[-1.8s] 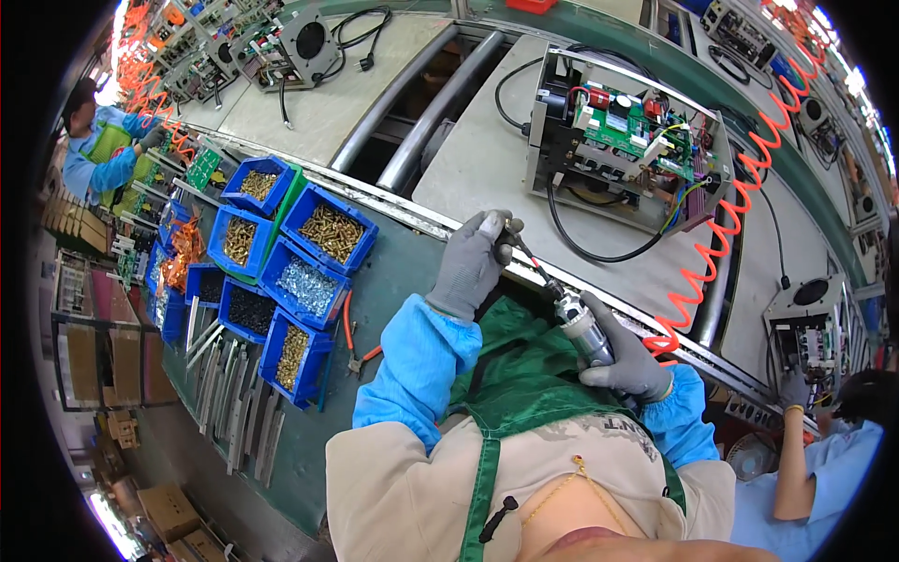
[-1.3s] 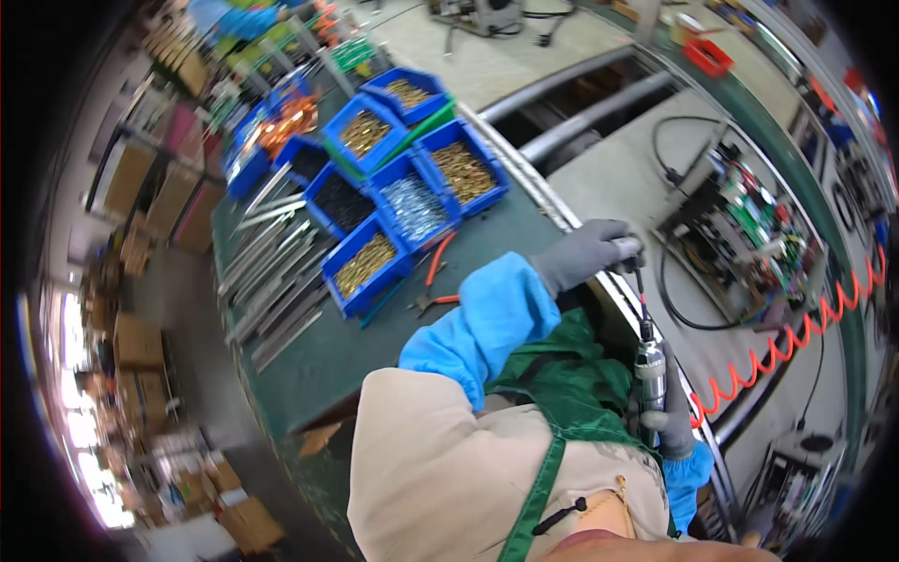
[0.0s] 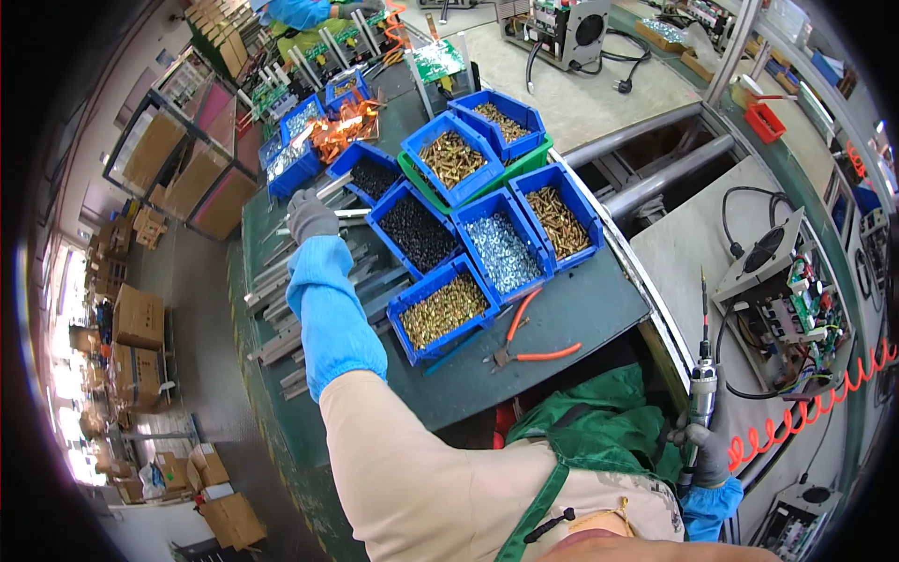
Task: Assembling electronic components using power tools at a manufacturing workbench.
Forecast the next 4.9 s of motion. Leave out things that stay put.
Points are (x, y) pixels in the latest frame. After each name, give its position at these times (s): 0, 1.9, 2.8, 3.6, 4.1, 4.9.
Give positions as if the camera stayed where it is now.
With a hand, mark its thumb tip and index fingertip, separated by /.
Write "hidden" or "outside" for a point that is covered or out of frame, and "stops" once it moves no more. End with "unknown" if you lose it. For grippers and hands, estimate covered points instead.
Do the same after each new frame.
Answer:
silver pneumatic screwdriver: (701, 399) (760, 474) (759, 501) (764, 491) (763, 488) (747, 449)
long metal support bar: (329, 188) (709, 343) (824, 319) (804, 318) stops
left hand: (324, 209)/(316, 195) (676, 335)/(695, 321) (794, 320)/(812, 307) (803, 322)/(824, 330) stops
right hand: (695, 430)/(712, 373) (743, 496)/(777, 458) (748, 524)/(773, 485) (749, 517)/(774, 479) (755, 514)/(771, 472) (729, 476)/(759, 432)

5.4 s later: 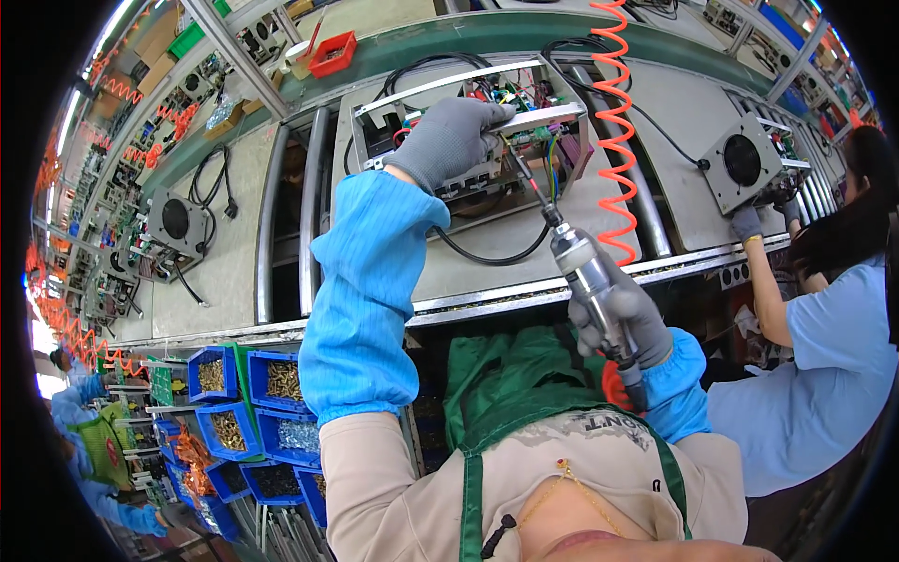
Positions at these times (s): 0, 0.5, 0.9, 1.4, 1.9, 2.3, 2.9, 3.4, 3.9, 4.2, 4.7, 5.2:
silver pneumatic screwdriver: (586, 275) (584, 264) (632, 245) (618, 256) (614, 246) (610, 248) (609, 258) stops
long metal support bar: (478, 133) (470, 131) (492, 132) (503, 129) (508, 128) (508, 128) (508, 128) (518, 135) stops
open electronics chassis with circuit board: (475, 140) (472, 147) (490, 147) (497, 145) (492, 140) stops
left hand: (489, 139)/(510, 111) (391, 182)/(356, 132) (419, 187)/(393, 149) (440, 180)/(413, 160) (290, 350)/(287, 345) (316, 427)/(306, 427) (363, 198)/(376, 181) (514, 120)/(524, 114) (507, 127)/(524, 115) (504, 121)/(514, 109) (505, 125)/(519, 122) (506, 138)/(523, 121)
right hand: (605, 302)/(576, 242) (611, 279)/(579, 220) (656, 271)/(627, 196) (633, 283)/(619, 208) (638, 274)/(619, 214) (632, 279)/(620, 214) (624, 294)/(610, 219) (623, 297)/(604, 231) (619, 301)/(602, 231) (620, 301)/(600, 232) (619, 304)/(597, 236) (619, 297)/(601, 232)

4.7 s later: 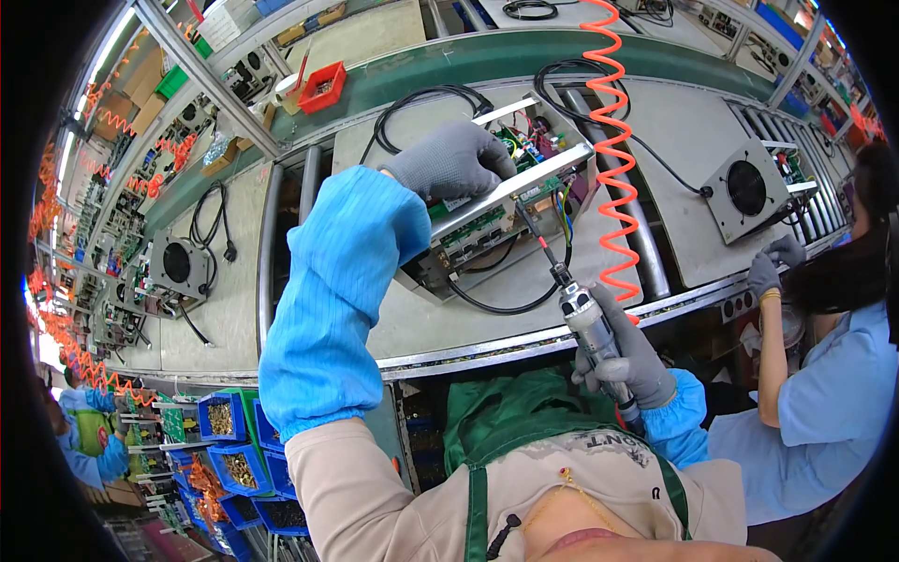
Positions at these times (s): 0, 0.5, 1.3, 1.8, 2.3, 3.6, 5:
silver pneumatic screwdriver: (590, 323) (590, 326) (591, 329) (595, 327) (607, 349) (601, 324) (600, 329)
left hand: (489, 183)/(505, 176) (489, 200)/(508, 176) (497, 201)/(513, 170) (498, 200)/(514, 171) (575, 317)/(634, 299) (496, 197)/(506, 168) (497, 200)/(511, 168)
right hand: (602, 376)/(587, 293) (600, 373)/(592, 289) (612, 383)/(593, 287) (604, 381)/(589, 292) (628, 324)/(593, 307) (618, 371)/(598, 288) (611, 387)/(601, 286)

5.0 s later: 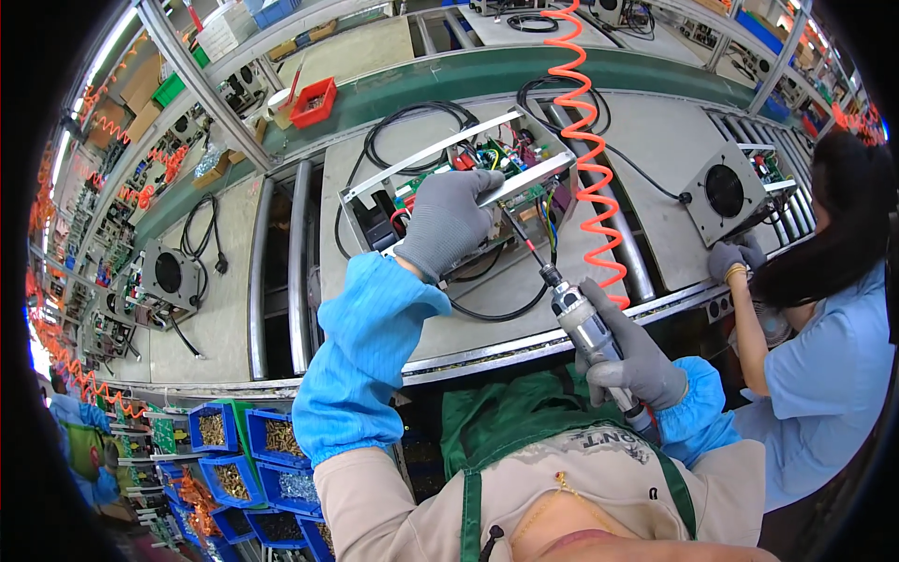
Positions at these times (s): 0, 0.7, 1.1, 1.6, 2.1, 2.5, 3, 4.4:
silver pneumatic screwdriver: (586, 327) (585, 318) (581, 324) (582, 322) (556, 359) (538, 377) (534, 390) (536, 400)
long metal support bar: (485, 198) (477, 206) (469, 207) stops
left hand: (483, 209)/(495, 179) (389, 286)/(387, 252) (402, 267)/(392, 255) (402, 255)/(395, 247) (344, 391)/(343, 375) (298, 423)/(294, 423) (307, 400)/(303, 386) (309, 475)/(300, 475)
right hand: (600, 381)/(585, 287) (604, 372)/(585, 281) (591, 368)/(580, 282) (594, 362)/(582, 277) (586, 380)/(556, 356) (562, 398)/(533, 371) (564, 432)/(520, 356) (561, 440)/(517, 365)

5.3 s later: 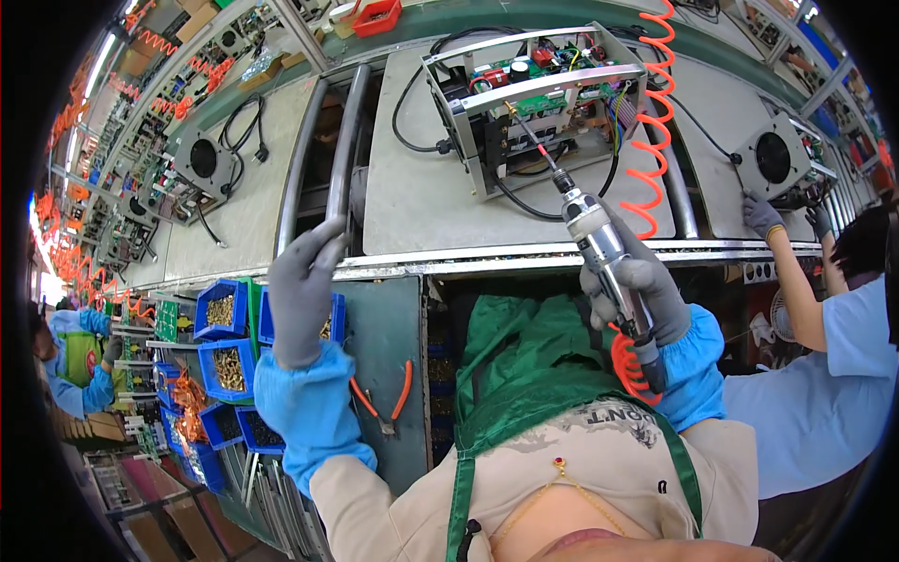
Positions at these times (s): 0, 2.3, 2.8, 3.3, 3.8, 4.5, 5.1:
silver pneumatic screwdriver: (600, 247) (579, 242) (579, 237) (622, 230) (695, 189) (670, 149) (677, 153)
long metal support bar: (551, 81) (550, 85) (525, 100) stops
open electronics chassis with circuit board: (537, 107) (537, 107) (537, 107) (537, 107) (537, 107) (513, 108) (497, 117)
left hand: (336, 244)/(337, 225) (494, 112)/(501, 48) (485, 43)/(472, 33) (582, 264)/(578, 214) (618, 244)/(613, 213) (436, 143)/(412, 107) (392, 289)/(376, 284)
right hand: (635, 269)/(585, 212) (583, 279)/(570, 198) (588, 274)/(575, 195) (657, 244)/(665, 197) (662, 207)/(644, 166) (649, 155)/(642, 123) (656, 164)/(651, 127)

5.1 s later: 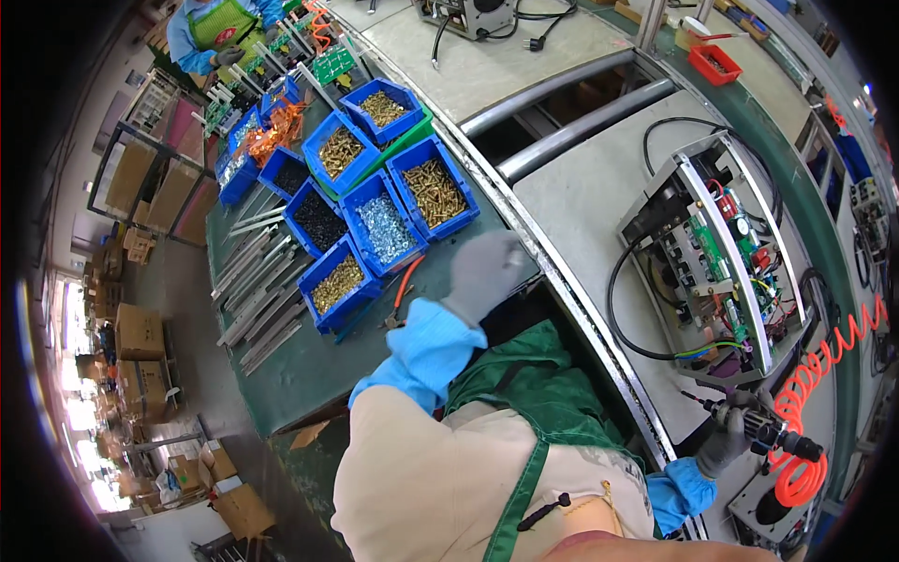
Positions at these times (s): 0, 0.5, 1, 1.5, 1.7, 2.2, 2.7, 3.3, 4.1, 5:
silver pneumatic screwdriver: (751, 426) (750, 432) (752, 427) (753, 422) (756, 424) (761, 438) (812, 479) (810, 481) (834, 489) hidden
left hand: (518, 252)/(513, 234) (376, 230)/(370, 220) (338, 227)/(327, 219) (332, 226)/(327, 225) (383, 219)/(379, 211) (503, 249)/(503, 239) (718, 343)/(711, 351) (720, 354)/(714, 353) (772, 247)/(775, 251) (795, 300)/(799, 296)
right hand: (736, 414)/(764, 390) (732, 419)/(761, 394) (737, 415)/(763, 391) (736, 406)/(761, 383) (736, 409)/(762, 385) (739, 426)/(762, 397) (814, 493)/(857, 442) (817, 498)/(854, 449) unknown

